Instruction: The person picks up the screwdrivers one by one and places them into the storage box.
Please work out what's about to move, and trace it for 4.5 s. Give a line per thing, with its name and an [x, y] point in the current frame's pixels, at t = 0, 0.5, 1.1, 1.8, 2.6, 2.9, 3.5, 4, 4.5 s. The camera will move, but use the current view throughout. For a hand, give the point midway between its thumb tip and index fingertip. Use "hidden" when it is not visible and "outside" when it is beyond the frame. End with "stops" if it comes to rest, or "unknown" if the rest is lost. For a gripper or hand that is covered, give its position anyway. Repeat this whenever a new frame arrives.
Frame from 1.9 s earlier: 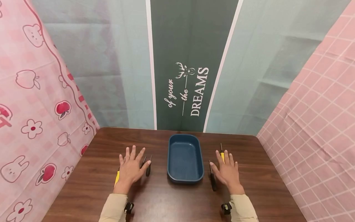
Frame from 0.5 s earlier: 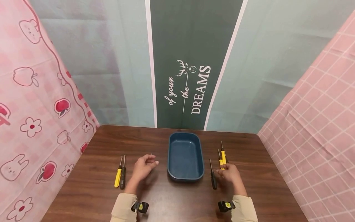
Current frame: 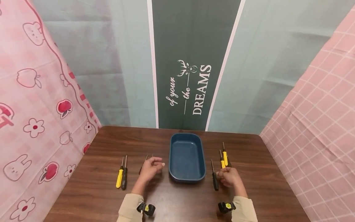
large black screwdriver: [215, 178] [215, 178] [215, 178] [215, 175] [212, 169] [208, 165] [201, 163] [193, 161] [185, 160]
left hand: [166, 163] [170, 165] stops
right hand: [224, 176] [222, 179] [220, 181] [221, 179] [217, 172] [214, 170] [205, 166] [196, 162] [188, 161]

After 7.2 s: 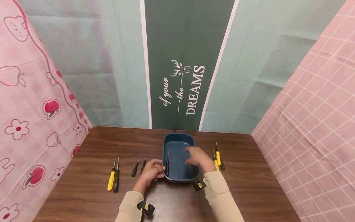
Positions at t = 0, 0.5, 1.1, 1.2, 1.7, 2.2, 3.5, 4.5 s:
right hand: [188, 159] [198, 160] [213, 165] [215, 165] [220, 166] [226, 167] [221, 171] [215, 167]

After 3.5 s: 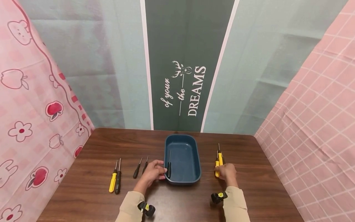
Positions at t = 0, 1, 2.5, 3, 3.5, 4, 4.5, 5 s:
yellow-handled screwdriver: [217, 166] [213, 163] [195, 161] [186, 161] [179, 164] [176, 164] [173, 168] [173, 168]
right hand: [223, 172] [217, 169] [198, 166] [190, 167] [183, 170] [180, 169] [177, 172] [177, 166]

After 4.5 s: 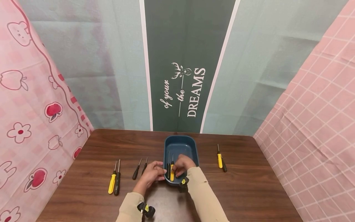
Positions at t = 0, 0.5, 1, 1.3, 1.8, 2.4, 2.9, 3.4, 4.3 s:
right hand: [177, 173] [176, 167] [177, 166] [180, 165] [192, 163] [207, 162] [216, 160] [224, 160] [229, 161]

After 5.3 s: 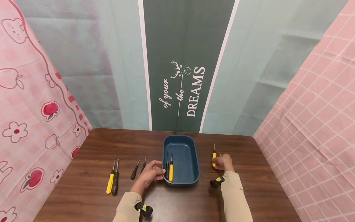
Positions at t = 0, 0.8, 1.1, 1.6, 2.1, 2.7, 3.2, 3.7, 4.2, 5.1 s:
yellow-handled screwdriver: [214, 157] [216, 160] [214, 160] [213, 159] [208, 160] [196, 162] [189, 162] [184, 164] [180, 165] [175, 169]
right hand: [221, 163] [220, 166] [219, 166] [218, 164] [213, 166] [202, 167] [194, 168] [188, 170] [184, 171] [182, 172]

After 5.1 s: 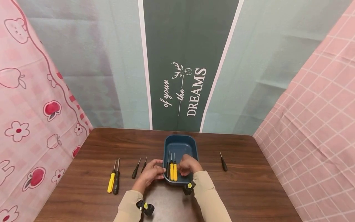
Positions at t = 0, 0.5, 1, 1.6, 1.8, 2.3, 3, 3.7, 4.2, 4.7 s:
right hand: [182, 171] [179, 168] [183, 166] [190, 165] [193, 165] [201, 165] [212, 165] [222, 164] [226, 164] [231, 164]

